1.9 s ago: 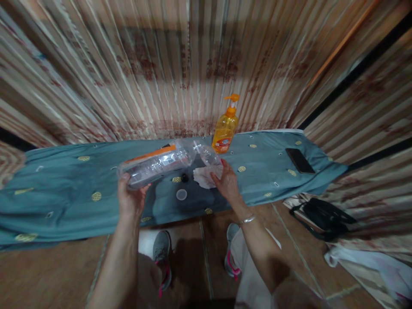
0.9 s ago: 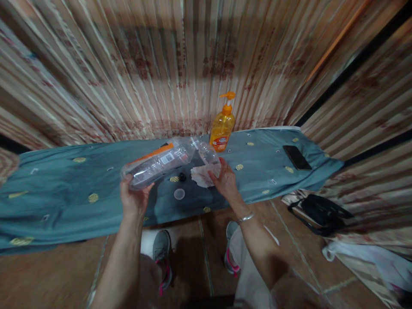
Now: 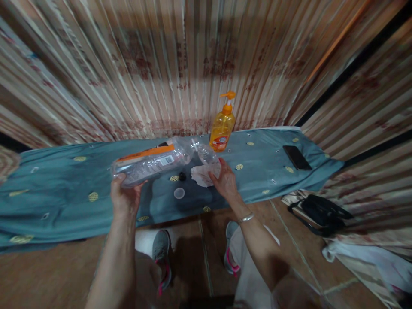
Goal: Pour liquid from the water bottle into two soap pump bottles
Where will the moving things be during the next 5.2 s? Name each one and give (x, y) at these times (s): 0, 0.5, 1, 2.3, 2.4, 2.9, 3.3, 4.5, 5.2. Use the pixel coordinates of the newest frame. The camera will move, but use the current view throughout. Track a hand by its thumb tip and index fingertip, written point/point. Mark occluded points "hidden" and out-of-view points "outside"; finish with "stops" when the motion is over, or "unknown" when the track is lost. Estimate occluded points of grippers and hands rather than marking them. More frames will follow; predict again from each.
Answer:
large clear water bottle with orange label: (151, 162) (148, 162) (146, 162) (143, 162) (143, 162) (142, 162) (142, 161) stops
left hand: (126, 172)/(127, 168) (124, 172)/(125, 166) (121, 172)/(120, 161) (123, 174)/(114, 161) (122, 174)/(114, 160) (123, 174)/(113, 161) (123, 174)/(114, 161) (120, 174)/(109, 162) (120, 175)/(105, 162)

